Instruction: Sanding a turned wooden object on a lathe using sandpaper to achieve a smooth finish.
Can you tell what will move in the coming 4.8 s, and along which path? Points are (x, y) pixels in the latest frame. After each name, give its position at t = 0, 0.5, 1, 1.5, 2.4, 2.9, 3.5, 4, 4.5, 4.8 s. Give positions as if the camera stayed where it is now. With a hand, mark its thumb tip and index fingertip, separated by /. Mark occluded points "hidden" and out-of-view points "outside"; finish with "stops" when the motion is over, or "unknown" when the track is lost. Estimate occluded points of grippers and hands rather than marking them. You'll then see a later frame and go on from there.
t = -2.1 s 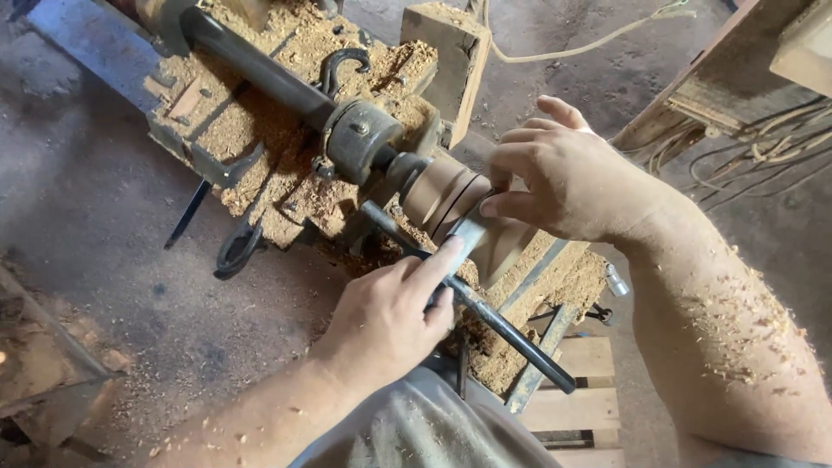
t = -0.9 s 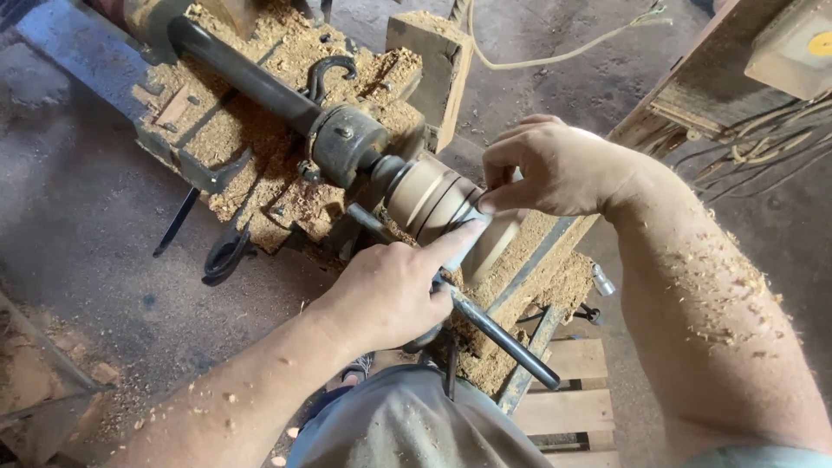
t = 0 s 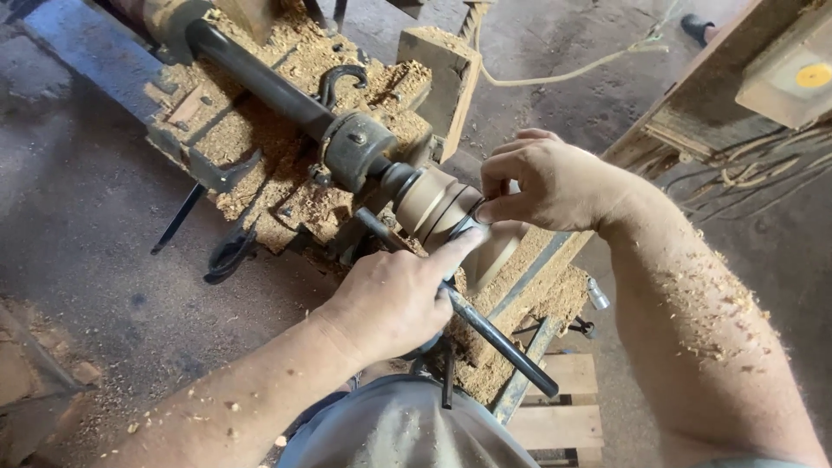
strip of grey-blue sandpaper: (471, 229) (444, 225) (465, 236) (446, 249) (460, 226) (466, 201) (454, 231) (445, 225) (446, 197) (454, 234)
left hand: (436, 293)/(483, 226) (419, 278)/(453, 211) (460, 287)/(478, 235) (427, 280)/(445, 239) (431, 230)/(440, 234) (434, 186)/(421, 223) (426, 237)/(441, 231) (426, 217)/(424, 225) (418, 186)/(428, 197) (432, 241)/(443, 226)
right hand: (475, 221)/(508, 211) (458, 199)/(473, 191) (482, 209)/(469, 185) (456, 238)/(467, 219) (465, 239)/(469, 206) (547, 236)/(512, 175) (478, 230)/(487, 226) (465, 230)/(477, 228) (477, 212)/(476, 213) (468, 214)/(495, 221)

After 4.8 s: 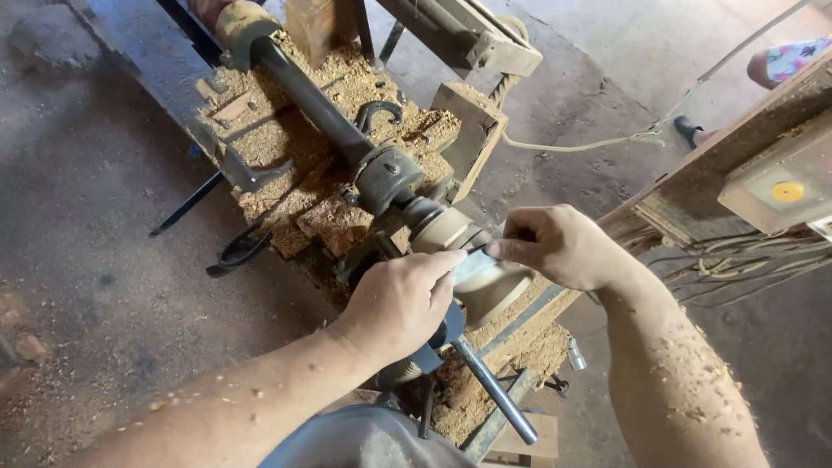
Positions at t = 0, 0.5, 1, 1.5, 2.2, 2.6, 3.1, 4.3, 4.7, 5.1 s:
strip of grey-blue sandpaper: (473, 268) (463, 252) (462, 251) (463, 249) (477, 258) (480, 274) (480, 282) (487, 273) stops
left hand: (456, 271)/(466, 259) (446, 280)/(458, 245) (445, 282)/(460, 254) (446, 276)/(457, 260) (451, 287)/(477, 263) (461, 300)/(454, 271) (467, 304)/(462, 296) (461, 284)/(476, 270) (465, 291)/(482, 275) (459, 296)/(480, 277)
right hand: (488, 252)/(510, 264) (471, 224)/(495, 238) (457, 225)/(487, 236) (462, 227)/(487, 239) (482, 244)/(500, 248) (510, 256)/(521, 260) (502, 269)/(520, 270) (502, 263)/(507, 259) (508, 266)/(507, 261) (500, 267)/(504, 260)

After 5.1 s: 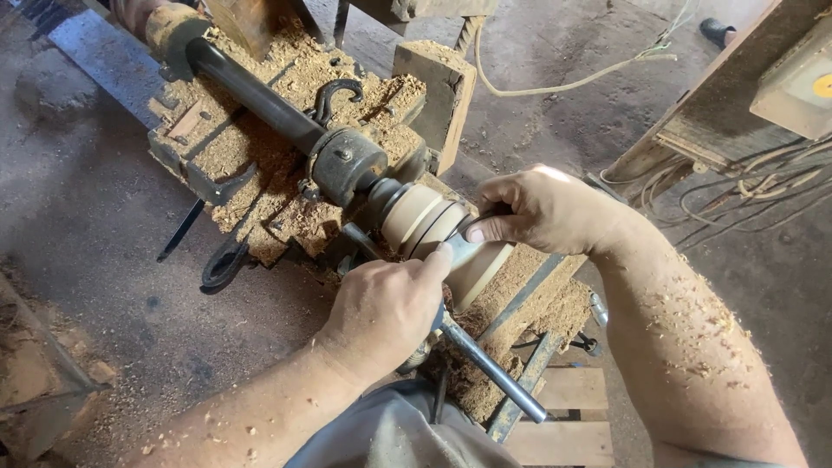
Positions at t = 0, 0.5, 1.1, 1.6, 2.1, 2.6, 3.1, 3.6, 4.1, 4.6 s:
strip of grey-blue sandpaper: (460, 248) (463, 246) (463, 242) (460, 242) (451, 249) (455, 286) (458, 282) (456, 281) (438, 341) (436, 324)
left hand: (429, 279)/(448, 255) (431, 278)/(452, 251) (431, 275)/(450, 252) (428, 275)/(450, 253) (425, 278)/(436, 268) (433, 311)/(442, 291) (425, 303)/(441, 291) (424, 297)/(440, 289) (407, 358)/(409, 367) (414, 348)/(422, 348)
right hand: (470, 240)/(477, 230) (471, 242)/(478, 232) (472, 238)/(479, 229) (473, 236)/(480, 228) (465, 230)/(483, 232) (470, 273)/(523, 268) (477, 262)/(509, 265) (478, 260)/(508, 268) (471, 334)/(470, 337) (459, 298)/(465, 328)

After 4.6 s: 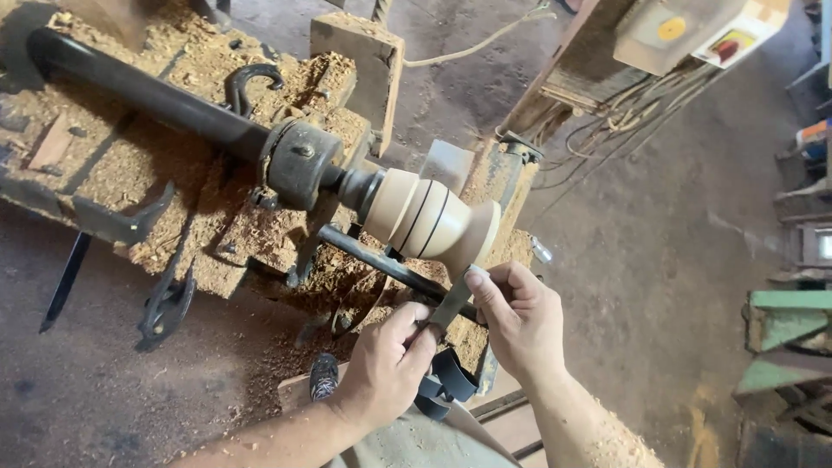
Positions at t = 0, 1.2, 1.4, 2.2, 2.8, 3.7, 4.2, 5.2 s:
strip of grey-blue sandpaper: (451, 304) (465, 287) (470, 278) (477, 264) (477, 264) (489, 276) (444, 266) (459, 251)
left hand: (436, 333)/(442, 331) (445, 317)/(448, 323) (446, 306)/(447, 319) (450, 297)/(442, 314) (453, 298)/(444, 312) (451, 320)/(453, 312) (426, 310)/(419, 285) (419, 297)/(437, 265)
right hand: (470, 273)/(480, 299) (472, 271)/(495, 297) (469, 275)/(488, 293) (466, 276)/(480, 289) (468, 275)/(485, 291) (480, 285)/(499, 313) (444, 290)/(462, 305) (436, 329)/(445, 296)

